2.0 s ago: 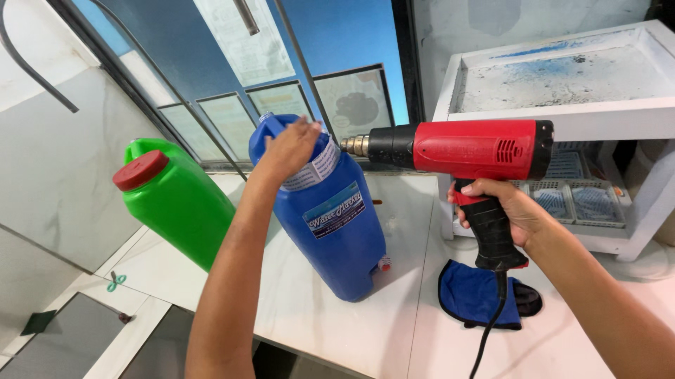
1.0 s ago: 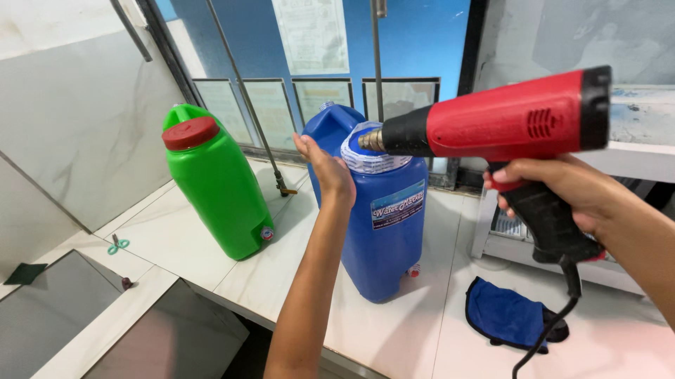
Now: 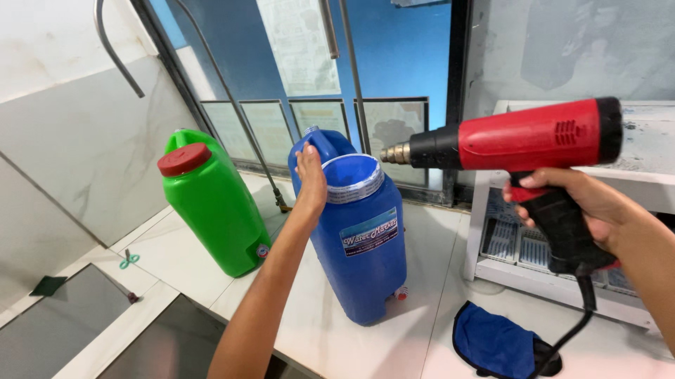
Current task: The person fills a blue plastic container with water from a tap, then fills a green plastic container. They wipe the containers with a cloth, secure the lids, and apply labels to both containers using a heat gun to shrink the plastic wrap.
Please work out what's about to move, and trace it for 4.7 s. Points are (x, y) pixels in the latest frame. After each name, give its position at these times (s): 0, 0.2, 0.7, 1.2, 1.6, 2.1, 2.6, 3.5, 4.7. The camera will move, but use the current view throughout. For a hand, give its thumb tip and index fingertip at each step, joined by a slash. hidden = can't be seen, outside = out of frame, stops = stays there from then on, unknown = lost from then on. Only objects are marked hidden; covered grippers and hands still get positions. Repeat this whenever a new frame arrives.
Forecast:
red and black heat gun: (527, 155) (541, 174) (566, 301) (360, 332) (541, 327) (548, 215) (552, 151) (575, 143) (575, 143)
white printed shrink seal band: hidden hidden hidden hidden hidden hidden hidden (516, 245) (156, 219)
left hand: (308, 148)/(303, 143) (315, 131)/(327, 127) (277, 108)/(311, 91) (267, 144)/(301, 128) (294, 140)/(329, 124) (390, 182)/(406, 159) (297, 166)/(313, 155) (266, 193)/(274, 180) (135, 215)/(144, 220)
right hand: (526, 184)/(511, 188) (537, 203)/(522, 200) (526, 331)/(517, 312) (326, 355)/(349, 341) (488, 358)/(497, 335) unknown

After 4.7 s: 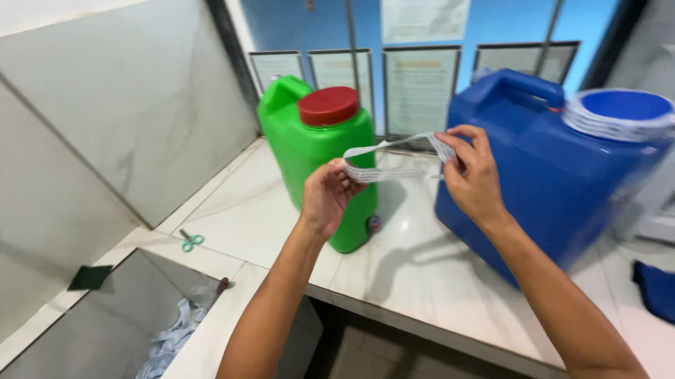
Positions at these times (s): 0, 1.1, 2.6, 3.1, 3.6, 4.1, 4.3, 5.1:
red and black heat gun: outside outside outside outside outside outside (564, 170) (469, 132)
white printed shrink seal band: (399, 161) (322, 114) stops
left hand: (338, 161)/(345, 167) (289, 92)/(288, 91) (371, 67)/(369, 57) (553, 80)/(546, 84) (555, 86)/(553, 93) (339, 90)/(333, 73) (301, 117)/(285, 103) (320, 122)/(293, 106)
right hand: (451, 159)/(439, 137) (348, 84)/(343, 74) (432, 96)/(430, 81) outside outside outside (549, 200)/(528, 187) (461, 147)/(445, 153)

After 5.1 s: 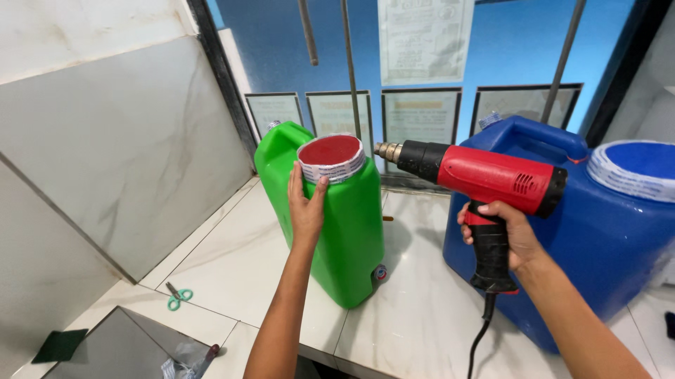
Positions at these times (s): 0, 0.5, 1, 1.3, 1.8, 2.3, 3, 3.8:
red and black heat gun: (490, 189) (434, 128) (431, 187) (435, 262) (352, 238) (491, 174) (384, 106) (613, 249)
left hand: (327, 179)/(297, 162) (312, 180)/(293, 159) (297, 186)/(289, 164) (300, 190)/(293, 169) (301, 188)/(302, 167) (300, 148)/(307, 141) (247, 167)/(245, 149) (293, 220)/(296, 188)
right hand: (484, 208)/(466, 212) (436, 146)/(431, 155) (443, 222)/(447, 219) (435, 288)/(445, 282) (368, 262)/(382, 260) (499, 194)/(483, 199) (385, 130)/(388, 137) (566, 282)/(572, 275)

